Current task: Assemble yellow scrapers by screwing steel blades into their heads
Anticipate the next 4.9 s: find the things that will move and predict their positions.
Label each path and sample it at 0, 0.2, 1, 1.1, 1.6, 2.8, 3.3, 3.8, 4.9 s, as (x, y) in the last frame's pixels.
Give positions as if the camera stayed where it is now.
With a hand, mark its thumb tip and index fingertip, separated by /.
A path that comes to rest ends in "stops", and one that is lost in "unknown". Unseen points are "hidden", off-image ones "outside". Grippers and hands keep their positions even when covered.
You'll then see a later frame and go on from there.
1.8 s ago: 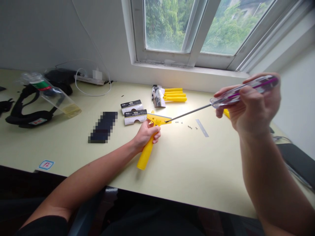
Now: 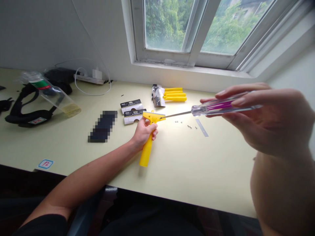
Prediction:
screwdriver with clear purple handle: (198, 111) (201, 110) (204, 109) (202, 106) (199, 107) (200, 108) (197, 106) hidden (212, 105)
left hand: (161, 125)/(154, 119) (161, 126)/(154, 119) (158, 125)/(152, 118) (157, 125)/(152, 118) (157, 124)/(151, 118) (157, 123)/(150, 118) (157, 123)/(150, 117) (157, 123)/(150, 117) (155, 121)/(147, 116)
right hand: (221, 118)/(231, 103) (220, 102)/(230, 88) (226, 106)/(231, 85) (223, 109)/(227, 83) (217, 110)/(220, 85) (213, 107)/(221, 89) (210, 106)/(215, 88) unknown

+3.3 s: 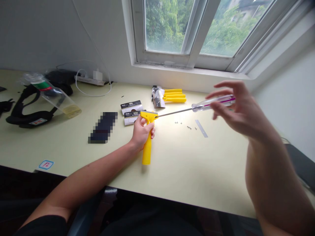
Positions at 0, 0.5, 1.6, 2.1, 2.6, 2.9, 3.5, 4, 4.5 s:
yellow scraper: (148, 136) (147, 136) (147, 135) (152, 139) (159, 137) (158, 136) (157, 137) (156, 138) (157, 132)
screwdriver with clear purple handle: (196, 108) hidden (211, 106) (173, 139) (170, 137) stops
left hand: (156, 124)/(150, 118) (157, 124)/(149, 118) (155, 122)/(147, 117) (157, 123)/(153, 122) (164, 127)/(160, 118) (167, 128)/(158, 120) (167, 129)/(159, 123) (168, 130)/(160, 123) (164, 132)/(171, 124)

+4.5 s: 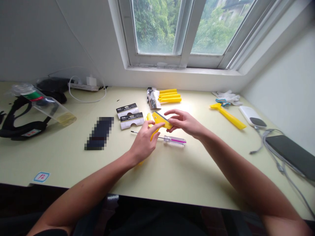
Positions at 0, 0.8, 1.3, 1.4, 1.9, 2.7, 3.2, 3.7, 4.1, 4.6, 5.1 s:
yellow scraper: (154, 134) (153, 136) (155, 143) (155, 143) (156, 143) (149, 134) (150, 135) (151, 136) (151, 136) (151, 136) (149, 134)
screwdriver with clear purple handle: (165, 138) (165, 138) (165, 138) (165, 138) (165, 138) (168, 138) (204, 107) (207, 99) (203, 100) (202, 101) (195, 107)
left hand: (160, 133)/(166, 125) (159, 126)/(157, 115) (162, 131)/(164, 121) (162, 131)/(165, 121) (163, 134)/(166, 123) (153, 122)/(151, 111) stops
right hand: (168, 120)/(166, 116) (189, 126)/(190, 128) (168, 123)/(170, 125) (168, 123)/(170, 125) (167, 123)/(170, 120) (182, 143)/(183, 139) (224, 96)/(230, 91) (228, 88)/(237, 83) (225, 92)/(234, 85) (225, 92)/(235, 85) (217, 109)/(225, 98)

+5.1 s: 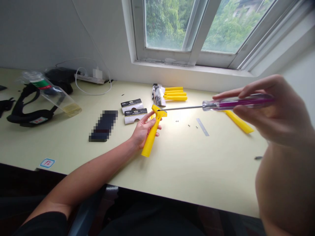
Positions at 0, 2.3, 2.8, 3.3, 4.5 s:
right hand: (229, 110)/(240, 98) (218, 101)/(228, 81) (222, 99)/(227, 85) (218, 102)/(224, 86) (215, 106)/(223, 81)

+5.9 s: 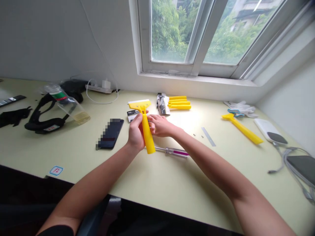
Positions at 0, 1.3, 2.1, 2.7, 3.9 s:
yellow scraper: (146, 126) (146, 119) (155, 125) (158, 124) (183, 139)
black and white cardboard sleeve: (135, 120) (159, 132) (161, 144) (164, 141) (172, 122)
left hand: (143, 112)/(149, 112) (142, 109)/(151, 110) (149, 112)/(153, 113) (151, 113)/(155, 113) (159, 131)/(162, 106)
right hand: (150, 132)/(146, 120) (172, 143)/(166, 125) (171, 137)/(171, 134) (172, 138)/(170, 132) (183, 125)/(182, 115)

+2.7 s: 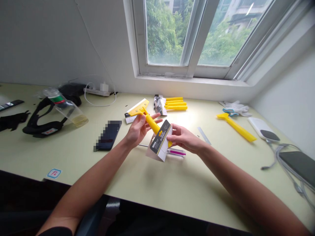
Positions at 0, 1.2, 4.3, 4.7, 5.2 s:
yellow scraper: (153, 125) (177, 139) (178, 111) stops
yellow scraper: (236, 127) (236, 127) (210, 101) (166, 134) (170, 147)
black and white cardboard sleeve: (159, 141) (168, 122) (165, 112) stops
left hand: (146, 115)/(150, 115) (153, 131)/(156, 107) (170, 153)/(178, 135) (168, 134)/(174, 133) (172, 147)/(178, 147)
right hand: (166, 138)/(165, 132) (176, 125)/(176, 115) (212, 102)/(208, 99) (182, 125)/(181, 128) (202, 135)/(206, 138)

